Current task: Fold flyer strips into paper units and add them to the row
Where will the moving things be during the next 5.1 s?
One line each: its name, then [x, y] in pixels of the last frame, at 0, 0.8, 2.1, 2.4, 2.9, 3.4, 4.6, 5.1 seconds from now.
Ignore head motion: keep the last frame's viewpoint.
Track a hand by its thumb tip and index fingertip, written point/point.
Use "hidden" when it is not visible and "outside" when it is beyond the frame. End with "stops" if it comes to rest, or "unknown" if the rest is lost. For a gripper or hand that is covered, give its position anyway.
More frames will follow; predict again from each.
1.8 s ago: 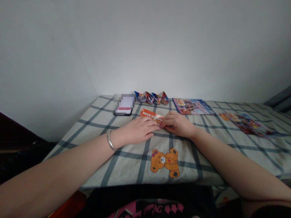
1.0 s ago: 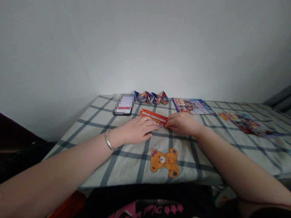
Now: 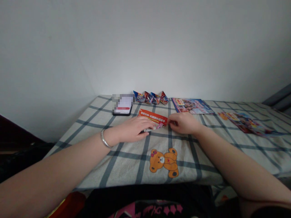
folded colorful flyer paper: [153, 121] [152, 121] [153, 121] [153, 122] [154, 119] [154, 118] [155, 122] [156, 127]
left hand: [148, 133]/[156, 130] [148, 134]/[158, 130] [148, 128]/[151, 119] [148, 129]/[151, 117] [149, 132]/[153, 116] [147, 122]/[152, 116] [144, 123]/[152, 124] [151, 132]/[155, 131]
right hand: [172, 124]/[169, 125] [164, 126]/[160, 122] [163, 125]/[162, 123] [163, 127]/[161, 126] [164, 124]/[163, 124] [164, 120]/[163, 119] [165, 120]/[163, 118] [160, 135]/[154, 124]

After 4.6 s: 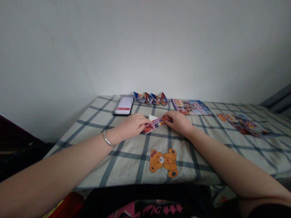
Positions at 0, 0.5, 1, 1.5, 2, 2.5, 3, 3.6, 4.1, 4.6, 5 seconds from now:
left hand: [144, 124]/[152, 125] [151, 133]/[154, 131] [152, 133]/[155, 126] [151, 133]/[152, 121] [149, 133]/[149, 125] [150, 133]/[158, 128] [152, 133]/[157, 124] [153, 131]/[156, 125] [153, 123]/[153, 120] [151, 121]/[149, 124] [151, 120]/[149, 124]
right hand: [165, 121]/[163, 119] [160, 136]/[154, 125] [159, 139]/[157, 128] [160, 139]/[155, 130] [163, 124]/[161, 125] [163, 124]/[161, 119] [160, 123]/[162, 116] [163, 122]/[161, 123] [160, 123]/[156, 122] [160, 122]/[155, 120] [160, 122]/[155, 120]

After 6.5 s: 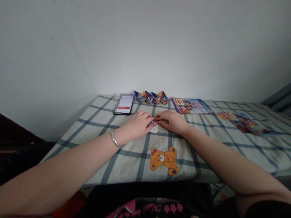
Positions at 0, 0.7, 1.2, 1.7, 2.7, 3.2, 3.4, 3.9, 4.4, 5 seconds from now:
folded colorful flyer paper: [154, 124] [151, 125] [152, 125] [153, 123] [155, 120] [155, 120] [156, 120] [156, 119] [161, 120] [162, 120]
left hand: [153, 125]/[154, 120] [144, 127]/[145, 124] [143, 127]/[146, 122] [147, 121]/[147, 118] [146, 127]/[155, 126] [151, 134]/[158, 125] [151, 134]/[157, 125] [151, 133]/[156, 124] [150, 134]/[158, 128] [148, 135]/[158, 135]
right hand: [159, 122]/[156, 121] [161, 122]/[159, 121] [159, 124]/[157, 120] [163, 121]/[164, 120] [166, 122]/[161, 123] [165, 121]/[161, 119] [166, 119]/[162, 118] [165, 123]/[162, 125] [163, 130]/[162, 131] [162, 129]/[161, 130]

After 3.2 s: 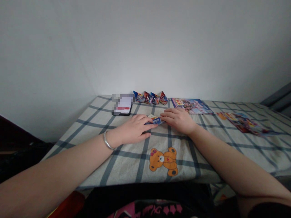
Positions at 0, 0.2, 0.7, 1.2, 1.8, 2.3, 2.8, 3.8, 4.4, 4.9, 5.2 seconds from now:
folded colorful flyer paper: [155, 120] [155, 120] [155, 119] [160, 120] [161, 120] [161, 119] [161, 119] [161, 120] [162, 120] [161, 119] [155, 118]
left hand: [150, 134]/[157, 126] [150, 134]/[157, 126] [150, 133]/[156, 125] [150, 134]/[158, 128] [147, 136]/[157, 135] [149, 136]/[157, 134] [154, 140]/[159, 131] [153, 137]/[159, 132] [152, 136]/[158, 133] [154, 136]/[159, 132] [153, 133]/[152, 129]
right hand: [165, 121]/[161, 120] [165, 119]/[161, 119] [164, 124]/[162, 126] [162, 130]/[161, 131] [161, 130]/[161, 130] [160, 128]/[161, 128] [161, 127]/[160, 125] [160, 128]/[160, 121] [164, 126]/[163, 119] [164, 125]/[163, 110] [162, 128]/[158, 111]

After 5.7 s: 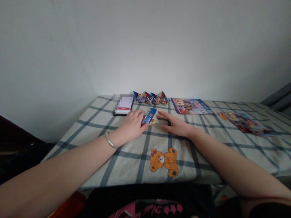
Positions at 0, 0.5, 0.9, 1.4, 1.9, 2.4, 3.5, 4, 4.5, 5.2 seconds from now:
folded colorful flyer paper: [150, 118] [156, 119] [157, 120] [158, 117] [157, 123] stops
left hand: [149, 124]/[147, 115] [148, 124]/[151, 119] [148, 124]/[151, 120] [145, 119]/[150, 119] [149, 129]/[155, 126] [150, 134]/[158, 129] [146, 134]/[159, 138] [150, 142]/[159, 135] [152, 139]/[158, 133] [152, 139]/[159, 133]
right hand: [161, 127]/[157, 111] [163, 121]/[163, 105] [165, 118]/[163, 109] [167, 116]/[165, 117] [165, 125]/[159, 128] [165, 128]/[161, 130] [160, 132]/[160, 132] [159, 131]/[161, 128] [159, 128]/[161, 126] [162, 127]/[159, 124]

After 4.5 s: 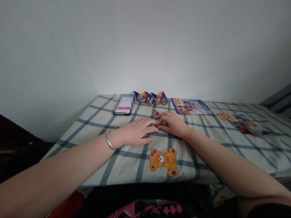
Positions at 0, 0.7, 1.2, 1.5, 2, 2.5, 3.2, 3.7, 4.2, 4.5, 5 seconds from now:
left hand: [152, 139]/[158, 133] [152, 138]/[159, 133] [153, 140]/[159, 130] [153, 137]/[159, 132] [151, 134]/[158, 135] [150, 133]/[157, 130] [152, 133]/[157, 118] [153, 135]/[161, 118] [153, 134]/[161, 119] [152, 131]/[159, 118] [153, 131]/[159, 120]
right hand: [159, 128]/[161, 126] [161, 127]/[159, 124] [162, 126]/[160, 123] [162, 126]/[160, 123] [162, 126]/[160, 123] [164, 123]/[159, 120] [160, 123]/[157, 109] [157, 123]/[158, 103] [160, 122]/[159, 105] [161, 121]/[158, 107] [163, 118]/[159, 103]

